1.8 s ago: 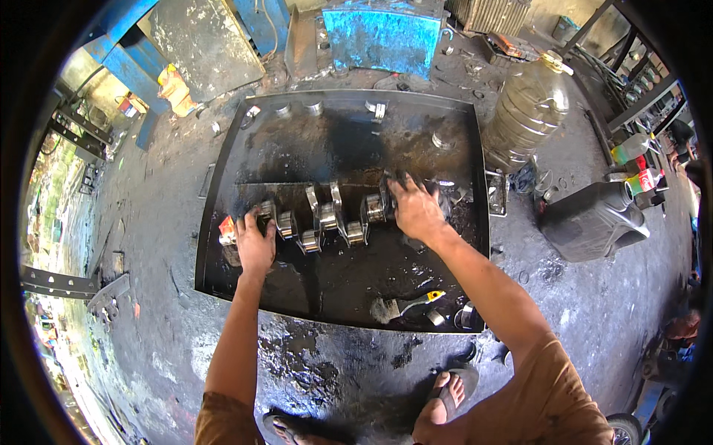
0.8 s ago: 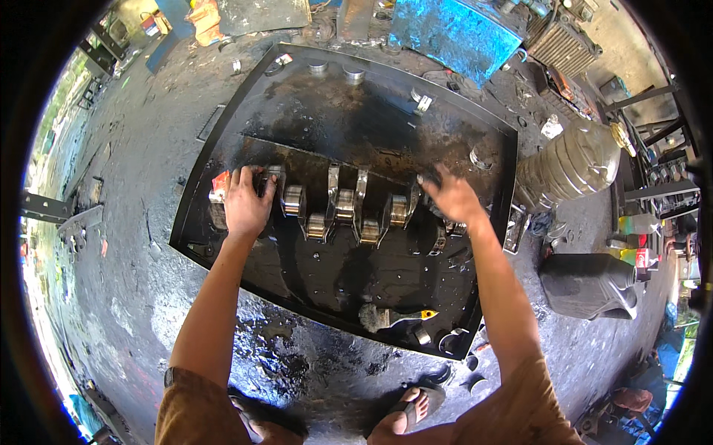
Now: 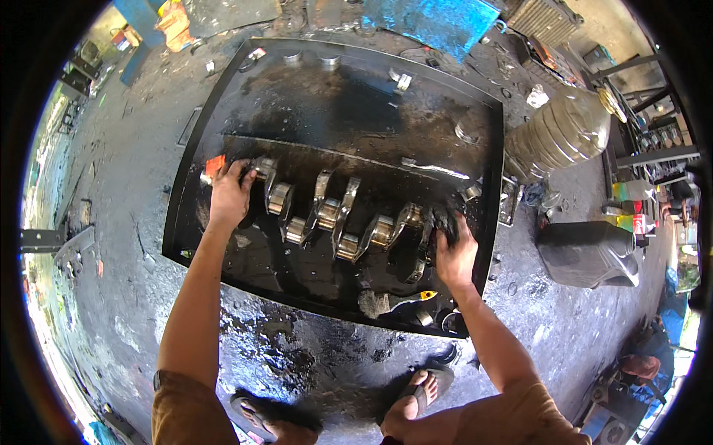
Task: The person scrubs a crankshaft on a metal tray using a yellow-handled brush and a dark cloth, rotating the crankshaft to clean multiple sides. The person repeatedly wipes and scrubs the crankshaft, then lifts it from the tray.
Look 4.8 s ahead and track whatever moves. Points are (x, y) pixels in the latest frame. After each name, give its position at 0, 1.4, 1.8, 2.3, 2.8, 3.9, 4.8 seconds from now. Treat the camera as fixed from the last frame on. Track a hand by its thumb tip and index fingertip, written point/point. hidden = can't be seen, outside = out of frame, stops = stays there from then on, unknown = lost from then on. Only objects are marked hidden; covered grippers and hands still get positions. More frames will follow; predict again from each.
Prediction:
steel crankshaft: (329, 217) (341, 215) (343, 218) (337, 221) (334, 223) (329, 223) (327, 230)
dark gray-purple cloth: (446, 220) (438, 276) (435, 208) (440, 193) (398, 177) (400, 219) (405, 206)
left hand: (251, 172)/(245, 163) (262, 210)/(246, 203) (267, 203)/(253, 195) (271, 205)/(257, 196) (269, 210)/(257, 198) (280, 210)/(263, 194) (275, 210)/(262, 199)
right hand: (440, 240)/(454, 216) (436, 296)/(426, 275) (422, 249)/(417, 237) (448, 221)/(442, 201) (392, 182)/(399, 163) (401, 242)/(409, 215) (393, 217)/(397, 194)

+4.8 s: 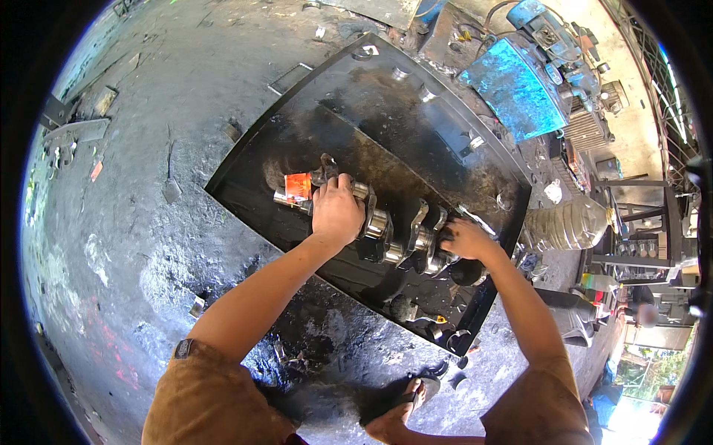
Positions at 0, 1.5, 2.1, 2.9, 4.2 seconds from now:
steel crankshaft: (399, 236) (399, 233) (400, 233) (398, 231) (379, 225)
dark gray-purple cloth: (451, 239) (430, 226) (425, 248) (436, 200) (380, 207)
left hand: (357, 200)/(347, 184) (363, 200)/(351, 180) (364, 201)/(350, 183) (361, 201)/(349, 183) (328, 179)/(317, 176)
right hand: (441, 244)/(446, 227) (433, 234)/(455, 228) (418, 262)/(441, 248) (429, 197)/(436, 189) (395, 215)/(403, 200)

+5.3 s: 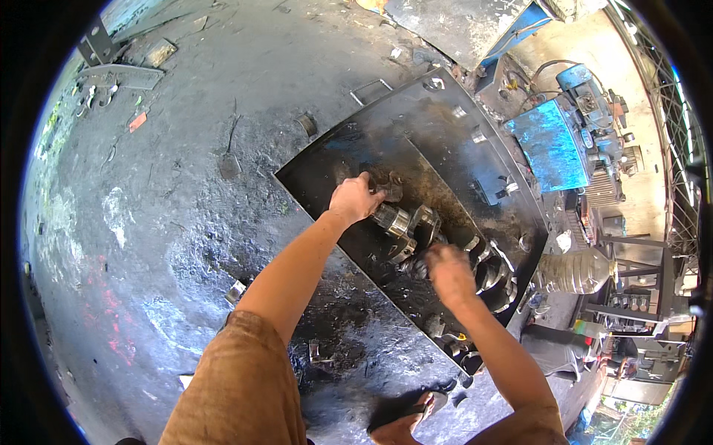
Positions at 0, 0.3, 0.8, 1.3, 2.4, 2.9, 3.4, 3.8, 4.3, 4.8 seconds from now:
steel crankshaft: (429, 245) (431, 238) (428, 241) (439, 245) (427, 248) (432, 278) (450, 233) stops
dark gray-purple cloth: (426, 261) (407, 202) (416, 187) (371, 194) (529, 343) (529, 343) (529, 343) (509, 340) (474, 297) (519, 321)
left hand: (385, 195)/(366, 187) (372, 174)/(371, 187) (357, 178)/(365, 193) (332, 171)/(351, 173) (358, 246)/(343, 239) (352, 230)/(342, 218) (420, 169)/(409, 165) (416, 177)/(423, 156) stops
right hand: (427, 263)/(429, 257) (402, 213)/(414, 199) (408, 186)/(429, 174) (358, 182)/(371, 170) (457, 290)/(464, 304) (479, 312)/(482, 321) (502, 251)/(499, 252) (484, 320)/(499, 314) (425, 306)/(434, 289) (481, 323)/(487, 322)

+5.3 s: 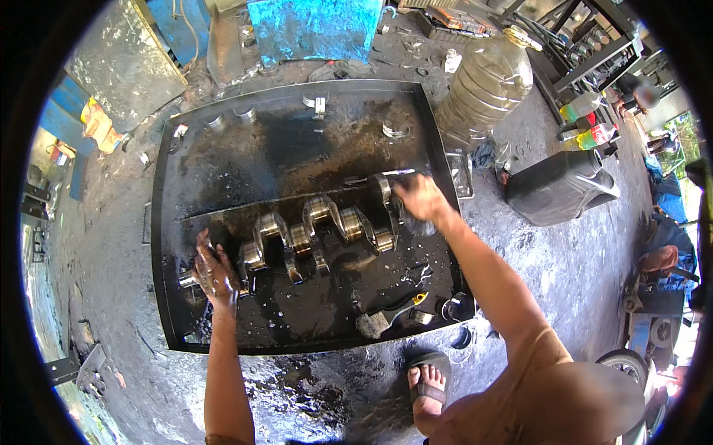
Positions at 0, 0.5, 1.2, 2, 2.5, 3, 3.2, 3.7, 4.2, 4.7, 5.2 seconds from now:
dark gray-purple cloth: (413, 207) (417, 207) (415, 170) (396, 236) (379, 290) (330, 196) (339, 209) (282, 209) (299, 244) (248, 224) (178, 274)
left hand: (216, 248)/(203, 231) (216, 246)/(202, 230) (217, 244)/(203, 226) (217, 244)/(204, 227) (219, 246)/(204, 229) (207, 243)/(196, 227) (208, 242)/(197, 227) (218, 248)/(206, 231) (226, 244)/(208, 227) (234, 272)/(213, 253) (235, 282)/(241, 276)
right hand: (397, 192)/(397, 185) (400, 204)/(416, 197) (405, 156)/(413, 146) (393, 264)/(383, 238) (385, 297)/(370, 275) (308, 183)/(314, 168) (318, 218)/(316, 200) (261, 215)/(275, 207) (315, 264)/(292, 246) (257, 228)/(252, 206) (185, 281)/(175, 260)

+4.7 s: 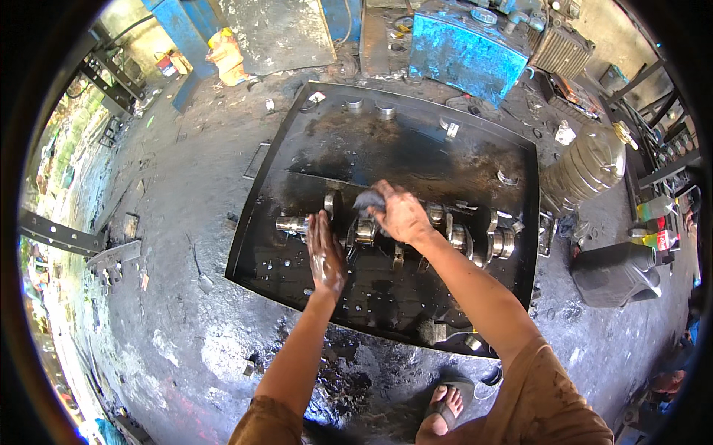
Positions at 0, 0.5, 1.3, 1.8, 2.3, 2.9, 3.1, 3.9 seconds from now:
steel crankshaft: (401, 236) (405, 233) (397, 233) (392, 230) (403, 246) (470, 283) (508, 273) (511, 232)
dark gray-purple cloth: (372, 201) (299, 211) (387, 161) (508, 215) (507, 284) (507, 284) hidden hidden
left hand: (332, 237)/(322, 212) (327, 246)/(332, 244) (285, 224)/(291, 212) (277, 222)/(280, 223) (294, 288)/(301, 277) (421, 396)/(398, 384) (501, 384)/(502, 373) (562, 294)/(582, 298)
right hand: (372, 209)/(375, 189) (294, 222)/(295, 200) (401, 144)/(389, 140) (507, 208)/(514, 203) (475, 283)/(458, 284) (422, 323)/(445, 282) (590, 294)/(560, 306) (506, 289)/(507, 256)

